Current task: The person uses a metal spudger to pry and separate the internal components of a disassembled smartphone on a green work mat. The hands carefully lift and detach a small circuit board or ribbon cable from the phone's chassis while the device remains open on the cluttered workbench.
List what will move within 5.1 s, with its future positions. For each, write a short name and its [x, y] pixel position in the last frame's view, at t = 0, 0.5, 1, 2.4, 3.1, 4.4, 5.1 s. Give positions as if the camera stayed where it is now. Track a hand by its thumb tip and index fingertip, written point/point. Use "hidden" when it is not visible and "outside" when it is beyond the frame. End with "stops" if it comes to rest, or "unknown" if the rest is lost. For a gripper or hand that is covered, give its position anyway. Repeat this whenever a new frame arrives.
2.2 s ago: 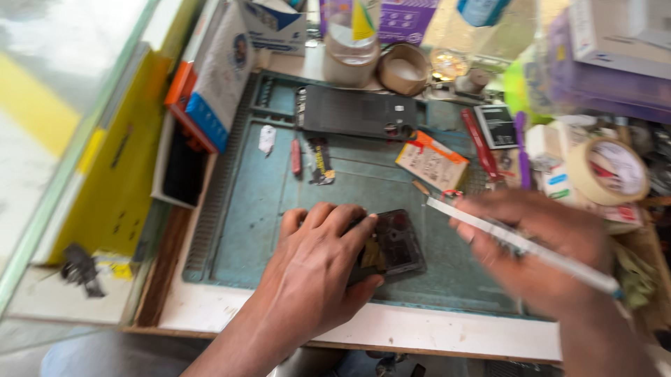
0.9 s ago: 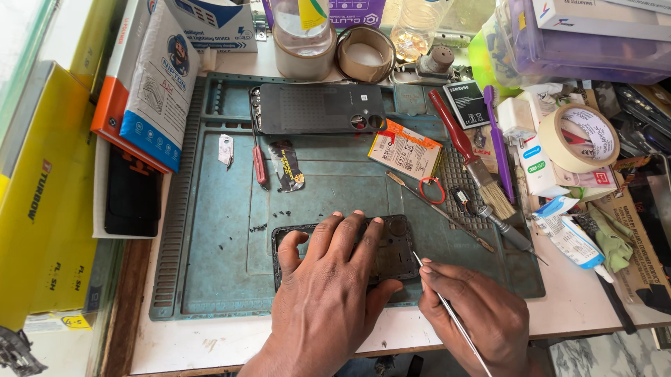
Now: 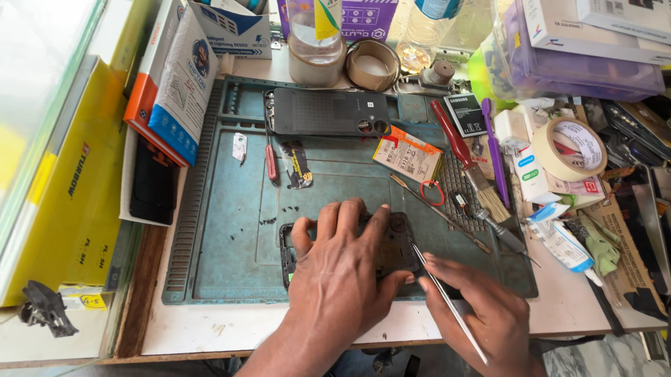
metal tweezers: [450, 304] [447, 301] [451, 291] [467, 302] [449, 294] [455, 294] [460, 288]
left hand: [407, 279]/[380, 204] [405, 277]/[381, 207] [405, 279]/[381, 208] [263, 230]/[274, 205] [388, 277]/[373, 212] stops
right hand: [428, 285]/[433, 262] [425, 277]/[432, 265] [429, 268]/[435, 256] [434, 274]/[447, 264] [427, 269]/[436, 262] [428, 267]/[441, 258] [435, 260]/[445, 249]

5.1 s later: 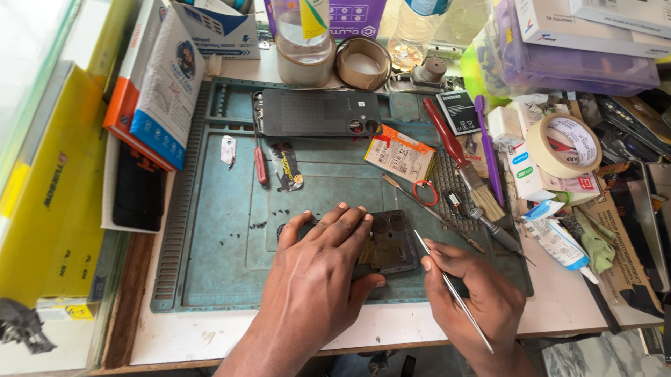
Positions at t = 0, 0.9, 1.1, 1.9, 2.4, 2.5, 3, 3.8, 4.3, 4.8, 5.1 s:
metal tweezers: [453, 291] [451, 294] [448, 293] [441, 284] [447, 288] [444, 285] [450, 288] [449, 288] [446, 290] [450, 289] [443, 285]
right hand: [428, 263]/[438, 252] [423, 263]/[434, 254] [419, 262]/[432, 256] [419, 257]/[427, 250] [419, 255]/[431, 251] [418, 254]/[429, 250] [420, 258]/[431, 249] [419, 256]/[429, 250] [415, 259]/[427, 251] [418, 258]/[429, 249] [415, 255]/[425, 244]

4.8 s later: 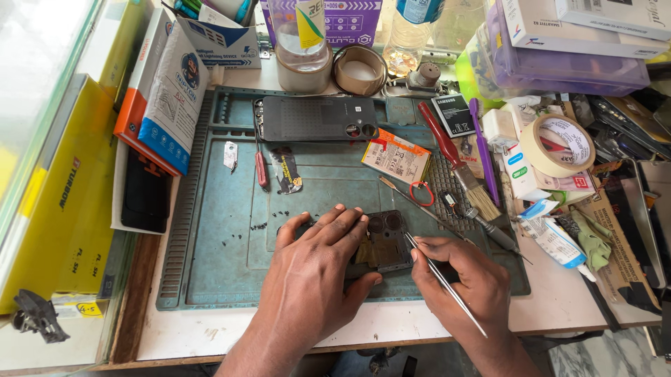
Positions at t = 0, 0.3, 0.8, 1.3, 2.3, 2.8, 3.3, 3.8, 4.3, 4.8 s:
metal tweezers: [447, 285] [440, 281] [452, 281] [447, 281] [443, 278] [433, 275] [434, 265] [449, 279] [438, 278] [444, 281]
left hand: [372, 280]/[361, 219] [372, 280]/[361, 217] [371, 280]/[360, 217] [372, 279]/[361, 216] [391, 276]/[367, 206] stops
right hand: [415, 255]/[425, 246] [412, 253]/[421, 242] [421, 251]/[430, 240] [416, 251]/[422, 243] [420, 256]/[421, 237] [415, 253]/[417, 239] [413, 246]/[415, 226] [423, 256]/[423, 237] [415, 254]/[418, 242] [420, 256]/[423, 238]

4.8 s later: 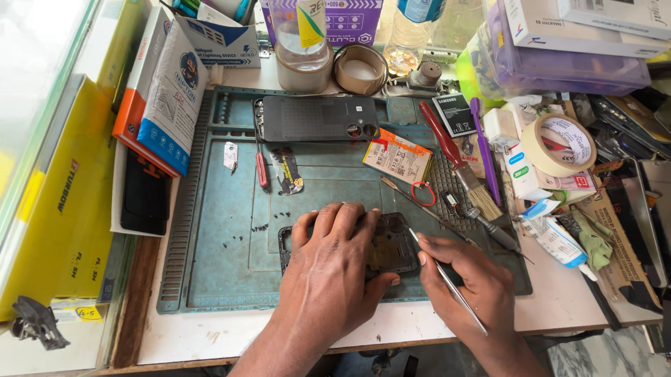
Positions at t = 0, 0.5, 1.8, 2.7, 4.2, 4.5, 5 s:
metal tweezers: [448, 282] [442, 282] [485, 273] [453, 283] [462, 279] [463, 279] [454, 277]
left hand: [395, 280]/[371, 210] [393, 280]/[372, 209] [290, 220]/[288, 224] [375, 279]/[356, 211] stops
right hand: [423, 256]/[426, 238] [417, 259]/[422, 244] [454, 260]/[454, 247] [428, 263]/[436, 250] [434, 258]/[437, 245] stops

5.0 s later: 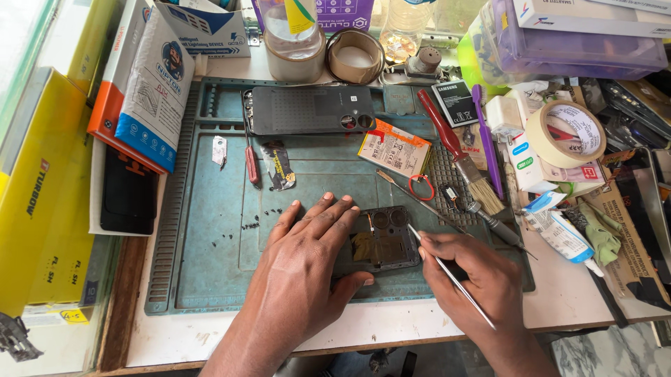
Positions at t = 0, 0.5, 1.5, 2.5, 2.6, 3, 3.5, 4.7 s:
metal tweezers: [451, 276] [447, 273] [454, 271] [445, 258] [447, 258] [469, 287] [441, 287] [446, 278]
black hollow phone frame: [369, 245] [369, 245] [367, 248] [368, 255] [370, 256] [378, 270] [376, 263] [378, 264]
left hand: [365, 281]/[351, 208] [365, 280]/[351, 209] [362, 280]/[349, 209] [364, 285]/[350, 209] [379, 291]/[353, 207] [403, 300]/[369, 218] [402, 293]/[374, 220] [402, 293]/[377, 219]
right hand: [426, 254]/[429, 242] [422, 251]/[427, 242] [421, 243]/[426, 232] [418, 245]/[419, 224] [421, 248]/[420, 225] [437, 262]/[439, 246] [418, 262]/[425, 252] [421, 256]/[422, 243]

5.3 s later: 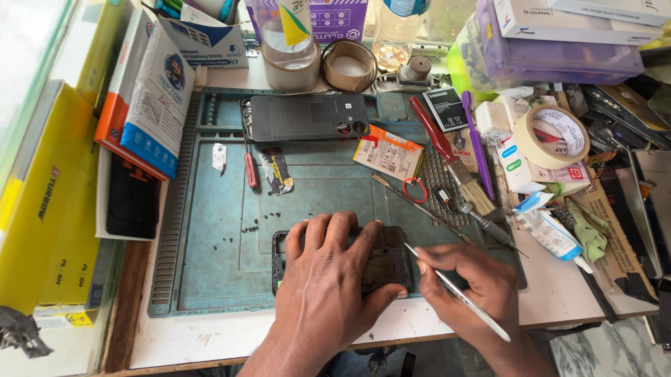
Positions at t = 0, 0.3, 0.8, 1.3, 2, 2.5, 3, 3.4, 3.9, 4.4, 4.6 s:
metal tweezers: [457, 292] [445, 289] [455, 298] [464, 313] [479, 285] [461, 300] [464, 299] [468, 293] [474, 296] [481, 289] [480, 279]
black hollow phone frame: [373, 264] [375, 268] [373, 273] [396, 286] [396, 286] [379, 274] [382, 282] [383, 283] [378, 282] [382, 286] [389, 294]
left hand: [396, 295]/[371, 222] [398, 297]/[372, 226] [396, 297]/[370, 224] [391, 288]/[396, 276] [239, 232]/[248, 207] [390, 307]/[366, 227] [387, 303]/[365, 232] [388, 301]/[366, 231] [387, 301]/[365, 229] [388, 300]/[365, 228] [387, 304]/[375, 225]
right hand: [420, 267]/[427, 255] [414, 263]/[423, 254] [420, 270]/[427, 257] [422, 300]/[426, 283] [444, 267]/[450, 252] [428, 273]/[440, 265] [432, 275]/[440, 269] [432, 270]/[437, 264] [431, 277]/[436, 275] [442, 271]/[441, 264] [445, 267]/[444, 252]

